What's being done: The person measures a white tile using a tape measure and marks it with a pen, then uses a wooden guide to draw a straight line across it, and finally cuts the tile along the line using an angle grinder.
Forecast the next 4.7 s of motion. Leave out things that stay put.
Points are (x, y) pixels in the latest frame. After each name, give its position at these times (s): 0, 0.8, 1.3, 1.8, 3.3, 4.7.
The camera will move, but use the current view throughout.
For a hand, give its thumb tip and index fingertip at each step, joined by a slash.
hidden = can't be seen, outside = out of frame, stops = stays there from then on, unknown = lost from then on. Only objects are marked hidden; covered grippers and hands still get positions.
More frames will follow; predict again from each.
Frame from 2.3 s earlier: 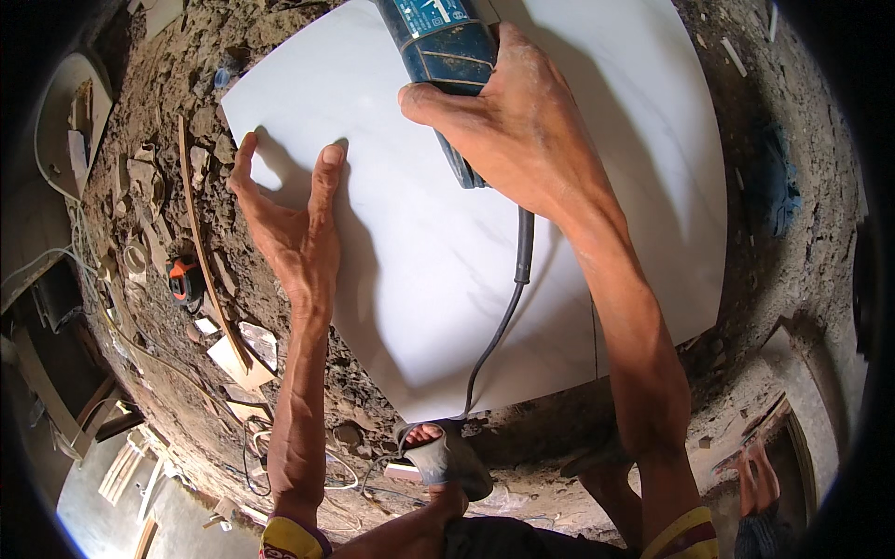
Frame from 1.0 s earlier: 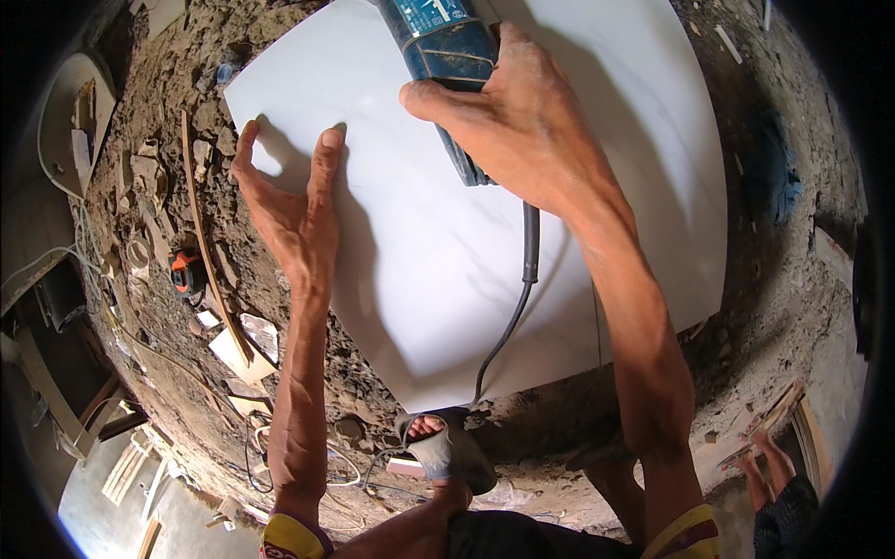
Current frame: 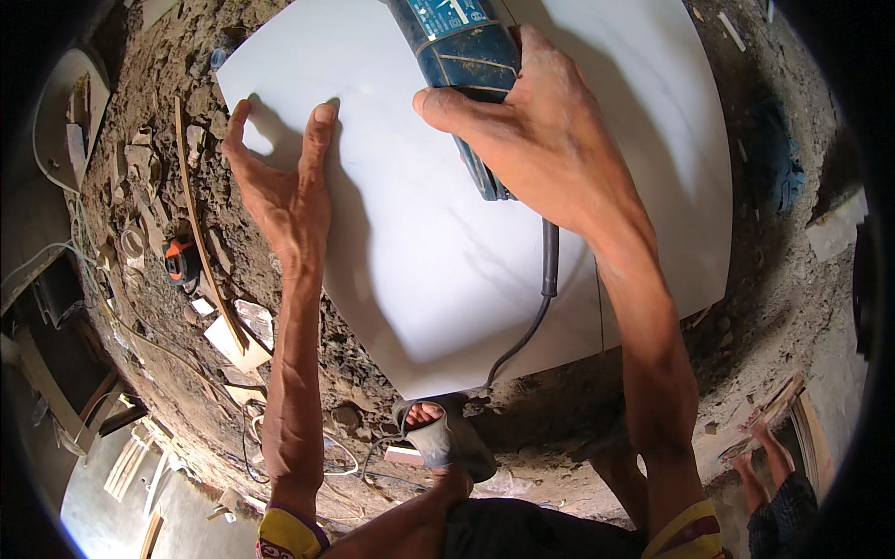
blue corded angle grinder: (453, 31) (473, 66) (485, 88) (499, 124) (546, 247) (556, 307)
left hand: (342, 112)/(246, 115) (342, 115)/(250, 116) (337, 116)/(246, 114) (344, 117)/(244, 113) (344, 119)/(244, 109) (324, 115)/(240, 103)
right hand: (422, 108)/(479, 85) (448, 150)/(498, 119) (460, 175)/(511, 143) (478, 212)/(524, 173) (523, 328)/(555, 275) (535, 385)/(566, 338)

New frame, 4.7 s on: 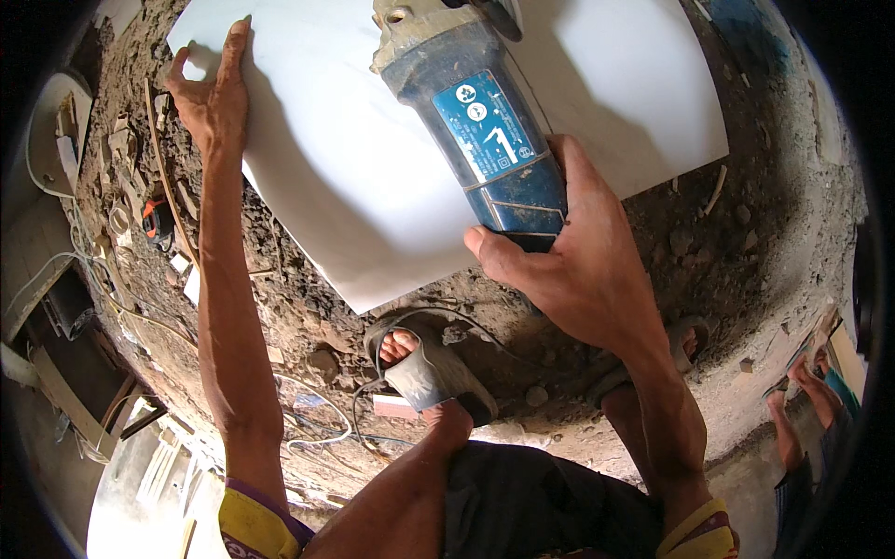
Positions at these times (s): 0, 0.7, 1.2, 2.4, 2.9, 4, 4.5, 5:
blue corded angle grinder: (482, 129) (505, 166) (516, 190) (545, 245) (553, 268) (566, 307) (591, 366) (448, 21)
right hand: (478, 235)/(517, 179) (503, 281)/(538, 219) (517, 305)/(553, 232) (539, 355)/(570, 282) (545, 372)/(576, 300) (560, 399)/(592, 331) (573, 443)/(606, 385) (432, 150)/(497, 78)

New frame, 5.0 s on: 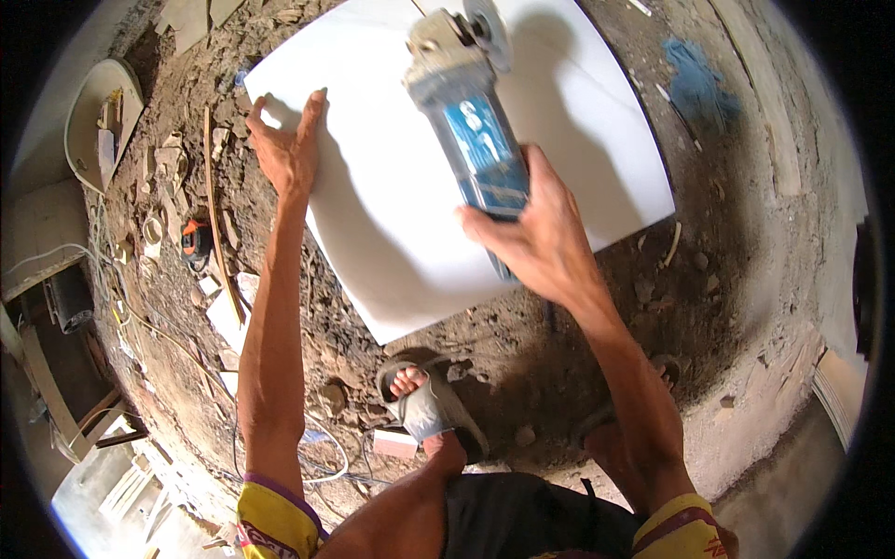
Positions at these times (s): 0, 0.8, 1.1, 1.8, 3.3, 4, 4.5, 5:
blue corded angle grinder: (473, 133) (380, 13) (377, 12) (378, 14) (377, 12) (385, 21) (386, 25) (389, 29)
right hand: (459, 215)/(499, 171) (366, 60)/(406, 51) (362, 40)/(402, 39) (367, 45)/(406, 43) (368, 42)/(395, 56) (372, 48)/(402, 65) (380, 52)/(412, 68) (384, 55)/(412, 65)

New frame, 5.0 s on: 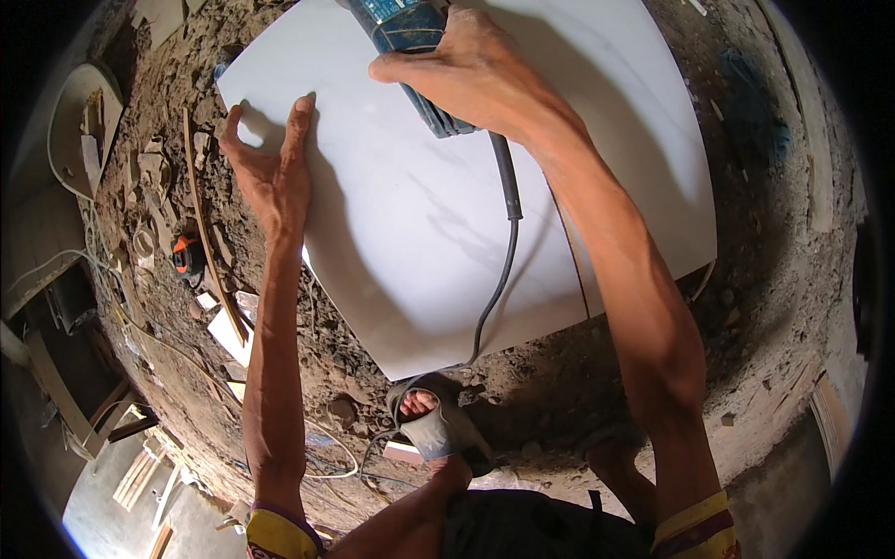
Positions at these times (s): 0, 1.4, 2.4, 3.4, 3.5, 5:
blue corded angle grinder: (400, 15) (415, 37) (430, 53) (440, 77) (440, 78) (425, 53)
right hand: (393, 54)/(433, 65) (400, 87)/(446, 95) (406, 103)/(452, 107) (418, 129)/(460, 119) (417, 126)/(461, 117) (422, 135)/(473, 110)

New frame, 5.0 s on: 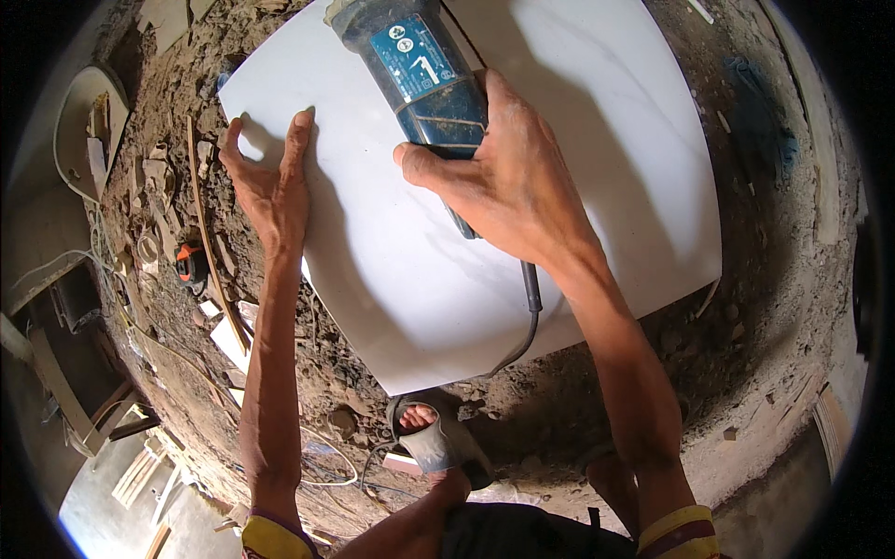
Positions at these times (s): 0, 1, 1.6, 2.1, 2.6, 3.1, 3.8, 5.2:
blue corded angle grinder: (418, 70) (409, 52) (421, 74) (438, 102) (440, 105) (440, 110) (448, 126) (463, 151)
right hand: (415, 156)/(468, 127) (392, 125)/(443, 100) (415, 146)/(466, 133) (432, 178)/(478, 163) (435, 182)/(479, 170) (437, 187)/(484, 176) (445, 206)/(489, 188) (459, 236)/(498, 210)

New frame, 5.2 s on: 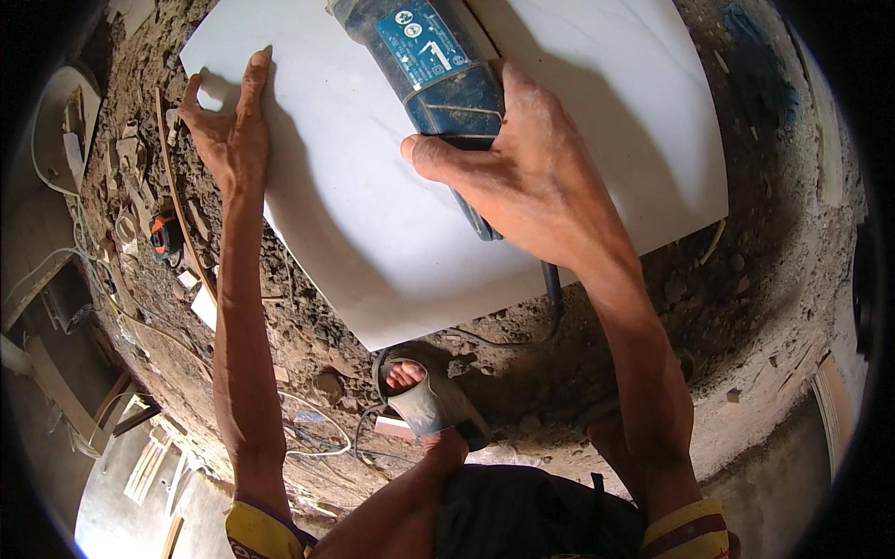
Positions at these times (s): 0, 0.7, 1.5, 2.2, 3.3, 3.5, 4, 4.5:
blue corded angle grinder: (429, 64) (444, 83) (454, 105) (463, 130) (476, 151) (485, 159) (487, 164) (492, 173)
right hand: (428, 154)/(475, 130) (441, 177)/(486, 146) (449, 198)/(496, 164) (460, 221)/(494, 174) (474, 251)/(503, 194) (481, 258)/(509, 202) (480, 261)/(511, 205) (490, 272)/(516, 213)

